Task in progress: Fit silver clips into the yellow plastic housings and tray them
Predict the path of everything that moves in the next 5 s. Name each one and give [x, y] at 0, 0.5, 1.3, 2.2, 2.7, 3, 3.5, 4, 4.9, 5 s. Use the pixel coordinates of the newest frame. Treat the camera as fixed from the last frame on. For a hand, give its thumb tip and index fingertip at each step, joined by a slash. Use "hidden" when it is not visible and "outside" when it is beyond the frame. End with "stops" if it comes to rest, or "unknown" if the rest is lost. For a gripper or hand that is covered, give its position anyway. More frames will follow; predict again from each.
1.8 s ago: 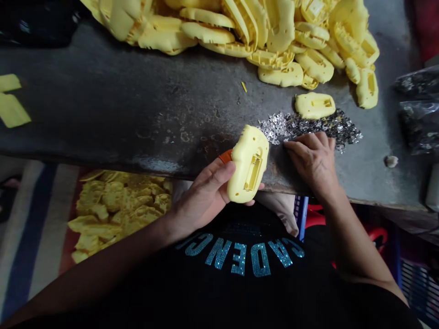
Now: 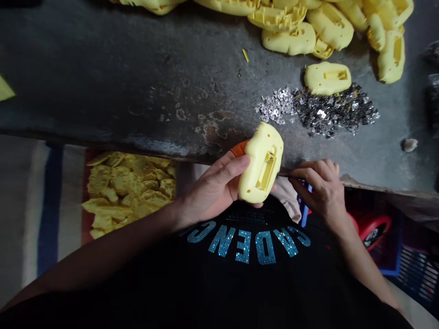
yellow plastic housing: [261, 164] [269, 182] [266, 177] [255, 180] hidden hidden hidden hidden hidden hidden
yellow plastic housing: [327, 78] [327, 78] [327, 78] [327, 78] [327, 78] [321, 81] [329, 75] [281, 136] [261, 152] [261, 154]
small silver clip: [286, 175] [281, 165] [276, 163] hidden hidden hidden hidden hidden hidden hidden
left hand: [253, 154]/[269, 144] [259, 161]/[282, 169] [255, 158]/[282, 154] [251, 200]/[260, 172] unknown
right hand: [292, 176]/[291, 178] [285, 167]/[279, 167] [284, 166]/[283, 172] [265, 175]/[266, 142] [307, 105]/[303, 91] [329, 93]/[320, 73] [335, 74]/[343, 62] [324, 134]/[316, 102] [328, 140]/[324, 138] [324, 141]/[320, 138]

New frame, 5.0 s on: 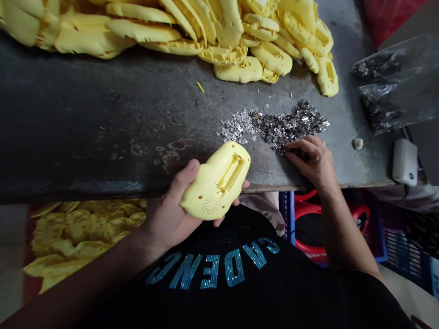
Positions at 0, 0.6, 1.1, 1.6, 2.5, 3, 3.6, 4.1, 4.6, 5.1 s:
yellow plastic housing: [217, 181] [221, 182] [221, 184] [230, 189] [229, 201] [230, 203] [230, 205] [229, 209] [230, 214] [226, 214]
small silver clip: hidden hidden [283, 160] [280, 163] [256, 170] [252, 174] [251, 171] [244, 174] [244, 179] hidden
left hand: [195, 156]/[240, 163] [202, 159]/[243, 164] [202, 164]/[243, 167] [212, 171]/[247, 171] [219, 177]/[253, 180] [216, 176]/[254, 174] [212, 175]/[254, 171] [210, 179]/[250, 168] [210, 185]/[250, 171] [206, 190]/[248, 165]
right hand: [287, 152]/[284, 150] [280, 155]/[274, 155] [288, 162]/[285, 162] [282, 164]/[278, 165] [262, 176]/[258, 177] [261, 181]/[246, 176] [264, 174]/[246, 174] [258, 179]/[239, 178] [259, 182]/[239, 183] [254, 183]/[252, 167]

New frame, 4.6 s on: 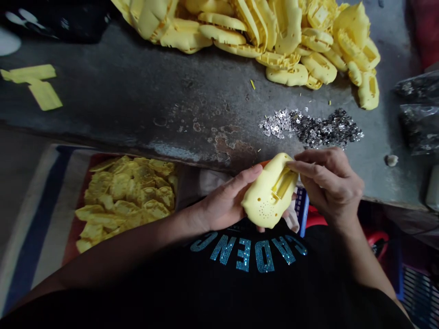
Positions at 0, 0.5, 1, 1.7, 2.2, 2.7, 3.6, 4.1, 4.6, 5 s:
yellow plastic housing: [270, 190] [270, 188] [270, 193] [280, 195] [249, 189] [228, 156] [259, 186] [258, 184] [257, 181] [262, 182]
left hand: [260, 161]/[285, 162] [262, 162]/[285, 156] [269, 180]/[283, 160] [283, 215]/[288, 184] [252, 212]/[259, 151] [205, 127]/[249, 135] [262, 155]/[282, 168] [263, 157]/[277, 166] [250, 149]/[276, 163] [262, 158]/[278, 161]
right hand: [298, 170]/[283, 165] [296, 168]/[295, 154] [285, 177]/[286, 156] [289, 184]/[300, 169] [263, 180]/[262, 170] [279, 137]/[278, 139] [275, 177]/[276, 168] [271, 174]/[272, 162] [278, 177]/[267, 175] [274, 178]/[274, 175]

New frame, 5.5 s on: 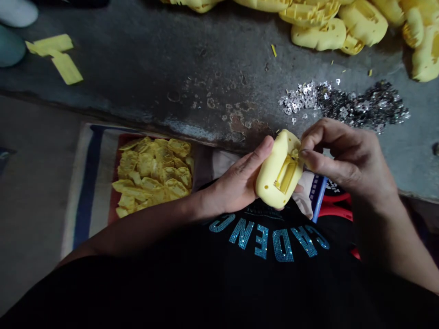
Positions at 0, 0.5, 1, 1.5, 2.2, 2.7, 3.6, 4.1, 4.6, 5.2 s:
yellow plastic housing: [280, 170] [280, 169] [281, 168] [280, 168] [283, 167] [283, 168] [280, 156] [284, 139] [274, 105] [282, 160]
small silver clip: [296, 154] [290, 153] hidden hidden [295, 158] [299, 152] [305, 144] [322, 128] [321, 128] [299, 147]
left hand: [280, 135]/[302, 147] [281, 134]/[303, 142] [274, 130]/[309, 144] [272, 132]/[303, 151] [287, 141]/[301, 147] [284, 145]/[295, 150] [280, 122]/[297, 135] [287, 103]/[300, 124] [274, 85]/[280, 88] [278, 122]/[300, 137]
right hand: [295, 156]/[307, 159] [285, 156]/[296, 157] [303, 162]/[290, 156] [294, 171]/[291, 160] [298, 162]/[298, 162] [291, 163]/[297, 163] [307, 147]/[313, 149] [322, 130]/[329, 133] [323, 130]/[329, 135] [299, 148]/[307, 151]

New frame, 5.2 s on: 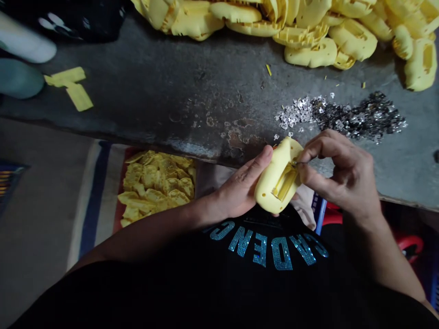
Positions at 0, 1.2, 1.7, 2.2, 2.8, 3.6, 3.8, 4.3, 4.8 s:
yellow plastic housing: [280, 175] [278, 178] [281, 179] [280, 181] [299, 210] [341, 266] [345, 262] [336, 257] [269, 178]
small silver clip: [296, 164] [286, 165] [288, 167] [289, 172] hidden hidden hidden hidden hidden
left hand: [273, 141]/[298, 151] [266, 146]/[297, 154] [275, 147]/[297, 152] [277, 158]/[299, 158] [305, 198]/[317, 183] [329, 294]/[352, 254] [331, 298]/[352, 250] [316, 280]/[319, 233] [263, 167]/[284, 148]
right hand: [295, 166]/[303, 169] [301, 178]/[284, 171] [300, 178]/[286, 168] [303, 183]/[289, 178] [325, 221]/[337, 204] [322, 265]/[382, 259] [322, 265]/[379, 255] [323, 252]/[389, 264] [340, 155]/[337, 153]

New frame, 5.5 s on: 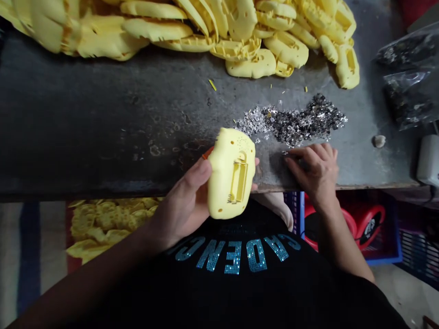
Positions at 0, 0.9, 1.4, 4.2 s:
yellow plastic housing: [231, 174] [242, 185] [242, 193] hidden
small silver clip: [285, 154] [269, 176] [257, 179] hidden
left hand: [213, 152]/[245, 149] [230, 158]/[262, 168] [231, 168]/[259, 179] [169, 208]/[154, 190]
right hand: [285, 157]/[288, 156] [272, 180]/[270, 180] [263, 183]/[255, 186] unknown

